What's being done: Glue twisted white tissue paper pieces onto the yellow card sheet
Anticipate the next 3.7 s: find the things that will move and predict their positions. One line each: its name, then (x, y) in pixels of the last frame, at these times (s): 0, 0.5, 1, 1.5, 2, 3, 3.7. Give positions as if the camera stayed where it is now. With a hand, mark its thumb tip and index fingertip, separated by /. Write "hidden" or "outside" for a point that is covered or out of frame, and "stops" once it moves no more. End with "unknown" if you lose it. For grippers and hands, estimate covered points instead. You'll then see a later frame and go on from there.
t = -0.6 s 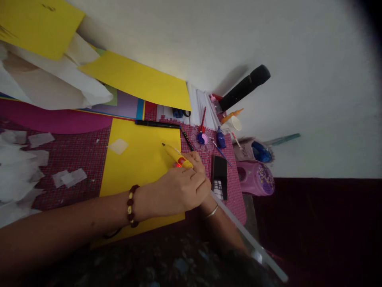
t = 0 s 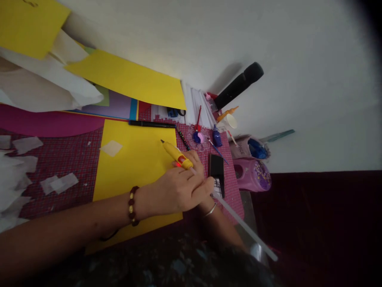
left hand: (203, 184)/(210, 182) (195, 198)/(195, 200) (151, 199)/(155, 208) (154, 198)/(156, 205) (150, 194)/(150, 200) (152, 192)/(151, 199) (153, 195)/(151, 199)
right hand: (177, 157)/(173, 159) (177, 157)/(174, 160) (174, 157)/(178, 157) (172, 162)/(177, 163) (170, 160)/(175, 161) unknown

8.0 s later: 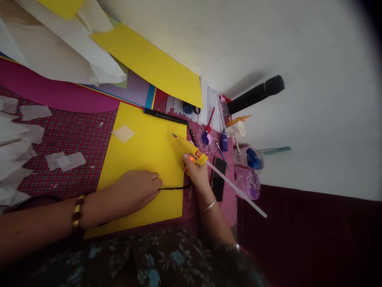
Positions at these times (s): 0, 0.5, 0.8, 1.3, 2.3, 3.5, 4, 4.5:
left hand: (155, 188)/(152, 192) (155, 188)/(152, 192) (155, 188)/(152, 193) (155, 187)/(152, 193) (156, 187)/(152, 193) (161, 189)/(161, 188) (217, 185)/(215, 187) (210, 181)/(207, 184)

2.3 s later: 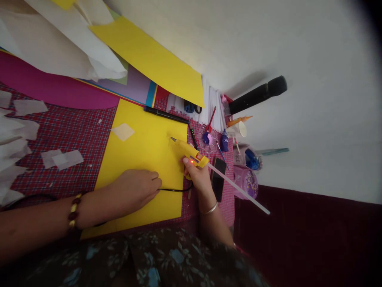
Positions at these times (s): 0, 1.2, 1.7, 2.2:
left hand: (156, 186)/(151, 193) (161, 189)/(160, 188) (217, 186)/(215, 187) (210, 181)/(208, 184)
right hand: (183, 158)/(184, 160) (181, 156)/(183, 154) (206, 164)/(196, 167) (205, 167)/(197, 164)

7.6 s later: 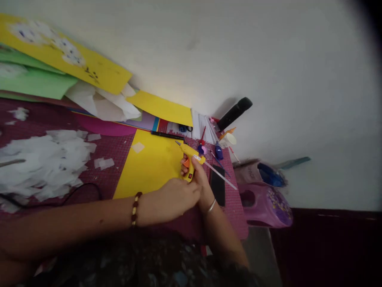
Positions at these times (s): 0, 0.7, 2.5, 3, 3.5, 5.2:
yellow hot glue gun: hidden (157, 164) outside outside outside outside
left hand: (191, 196)/(192, 198) (157, 187)/(150, 193) outside outside unknown

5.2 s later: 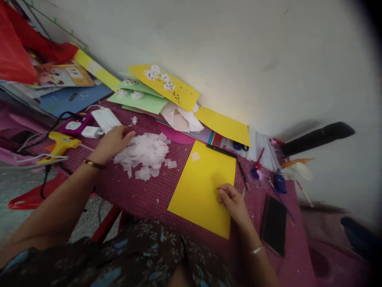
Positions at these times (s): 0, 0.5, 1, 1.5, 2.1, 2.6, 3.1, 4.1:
pile of white tissue squares: (145, 154) (151, 157) (157, 161) (156, 157) stops
small white tissue piece: hidden hidden hidden hidden hidden hidden (138, 148) (211, 180)

